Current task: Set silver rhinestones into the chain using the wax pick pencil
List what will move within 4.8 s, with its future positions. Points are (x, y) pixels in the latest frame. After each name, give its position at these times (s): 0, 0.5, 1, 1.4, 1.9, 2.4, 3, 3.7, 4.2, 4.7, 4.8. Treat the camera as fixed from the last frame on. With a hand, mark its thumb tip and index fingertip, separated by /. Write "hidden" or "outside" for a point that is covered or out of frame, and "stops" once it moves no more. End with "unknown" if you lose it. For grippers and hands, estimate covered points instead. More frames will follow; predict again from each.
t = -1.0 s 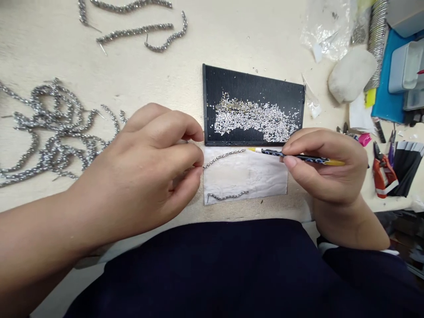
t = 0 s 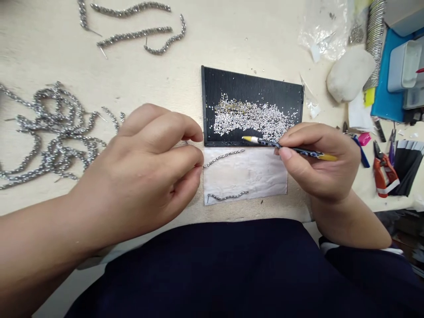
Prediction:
yellow-tipped wax pick pencil: (288, 148) (273, 161) (273, 161) (286, 144) (273, 161) (270, 161) (270, 161) (269, 162) (294, 155) (285, 157) (286, 157)
right hand: (276, 152)/(278, 152) (263, 163)/(261, 173) (264, 163)/(260, 168) (277, 146)/(274, 145) (261, 163)/(260, 164) (258, 165)/(256, 169) (258, 165)/(257, 168) (258, 167)/(256, 169) (279, 157)/(279, 159) (272, 158)/(271, 165) (272, 158)/(271, 167)

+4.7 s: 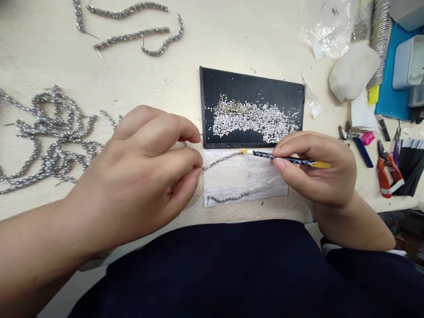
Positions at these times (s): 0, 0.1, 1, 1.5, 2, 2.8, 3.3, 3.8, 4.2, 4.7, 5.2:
yellow-tipped wax pick pencil: (286, 159) (287, 159) (290, 159) (308, 147) (303, 142) (293, 161) (292, 159) (298, 160) stops
silver rhinestone chain strand: (222, 159) (223, 159) (222, 159) (222, 160) (222, 159) (223, 158) (223, 159) (225, 159) (224, 159) (225, 158) (228, 175)
left hand: (196, 168)/(194, 169) (195, 168)/(193, 171) (190, 165)/(192, 170) (193, 164)/(191, 169) (196, 165)/(188, 168) (197, 165)/(190, 167) (197, 165)/(191, 167) (199, 168)/(198, 172) (200, 161)/(198, 168) (196, 155)/(197, 163) (209, 179)/(217, 189)
right hand: (272, 159)/(272, 167) (272, 160)/(271, 169) (275, 161)/(274, 170) (292, 145)/(293, 153) (291, 140)/(293, 147) (277, 162)/(280, 173) (277, 161)/(281, 171) (282, 160)/(284, 168) (281, 162)/(283, 166) (280, 163)/(284, 168) (283, 160)/(287, 169)

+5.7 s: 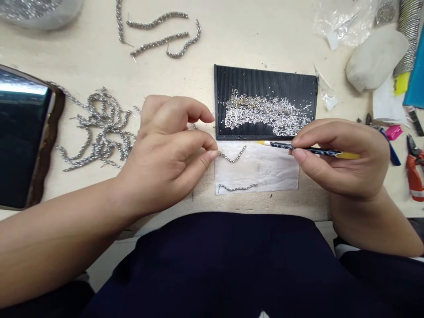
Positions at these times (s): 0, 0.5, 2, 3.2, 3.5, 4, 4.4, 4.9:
silver rhinestone chain strand: (233, 161) (231, 158) (228, 153) stops
left hand: (211, 147)/(211, 155) (207, 143)/(204, 155) (201, 135)/(203, 147) (207, 137)/(206, 152) (207, 137)/(205, 152) (206, 138)/(202, 154) (207, 139)/(201, 155) (209, 143)/(204, 155)
right hand: (291, 149)/(293, 157) (289, 151)/(289, 160) stops

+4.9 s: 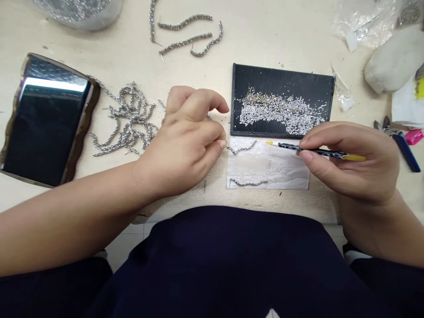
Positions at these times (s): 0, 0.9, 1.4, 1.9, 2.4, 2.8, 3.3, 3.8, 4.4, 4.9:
silver rhinestone chain strand: (240, 150) (242, 163) (241, 156) (241, 156) (239, 156) (238, 157) (239, 154) (241, 153) (242, 156) (242, 157)
left hand: (224, 137)/(217, 149) (224, 154)/(223, 161) (224, 147)/(226, 154) (224, 147)/(221, 157) (220, 147)/(214, 159) (216, 144)/(210, 155) (214, 142)/(215, 149) (214, 143)/(217, 152) (218, 146)/(220, 158) (220, 148)/(217, 158)

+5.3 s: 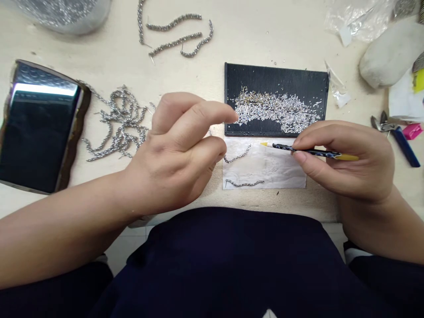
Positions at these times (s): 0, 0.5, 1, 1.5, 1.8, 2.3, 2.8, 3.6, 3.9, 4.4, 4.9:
yellow-tipped wax pick pencil: (308, 151) (307, 151) (307, 151) (308, 151) (308, 151) (308, 151) (306, 152) (311, 153) (311, 165) (279, 188) (271, 182)
left hand: (219, 151)/(212, 162) (213, 152)/(217, 160) (214, 150)/(218, 158) (214, 151)/(219, 160) (216, 151)/(217, 160) (214, 151)/(218, 158) (212, 148)/(217, 155) (212, 147)/(217, 152) (216, 145)/(220, 152) (221, 144)/(223, 149) (224, 144)/(224, 152)
right hand: (293, 151)/(294, 161) (294, 152)/(295, 163) (295, 152)/(296, 162) (296, 151)/(295, 162) (295, 152)/(296, 164) (295, 151)/(296, 162) (296, 151)/(298, 161) (296, 155)/(298, 165) (292, 167)/(293, 176) (268, 195)/(265, 209) (263, 189)/(258, 201)

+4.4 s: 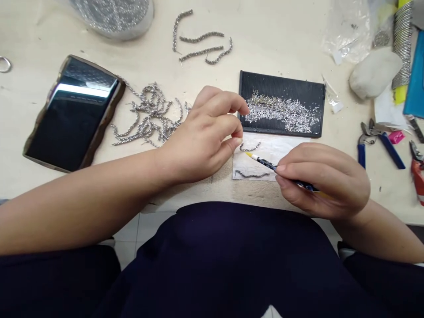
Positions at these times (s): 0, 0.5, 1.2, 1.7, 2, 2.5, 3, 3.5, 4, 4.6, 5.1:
yellow-tipped wax pick pencil: (285, 173) (276, 169) (277, 171) (329, 152) (376, 143) (339, 158) (325, 158) stops
silver rhinestone chain strand: (247, 149) (247, 150) (247, 150) (247, 151) (247, 150) (248, 148) (242, 141) (246, 141) (247, 143) (251, 141) hidden
blue-handled pliers: (373, 140) (373, 140) (373, 140) (373, 140) (373, 140) (373, 140) (373, 140) (383, 148) (395, 156) outside (344, 156)
left hand: (235, 134)/(236, 141) (238, 134)/(236, 144) (238, 136)/(236, 145) (237, 138)/(237, 144) (237, 140)/(236, 145) (235, 134)/(232, 137) (226, 123)/(221, 126) (230, 124)/(227, 129) (233, 126)/(231, 134) (248, 131)/(243, 137) unknown
right hand: (277, 177)/(275, 184) (272, 173)/(269, 178) (272, 173)/(269, 182) (309, 156)/(318, 145) (357, 150)/(353, 129) (326, 166)/(328, 150) (342, 172)/(385, 140) unknown

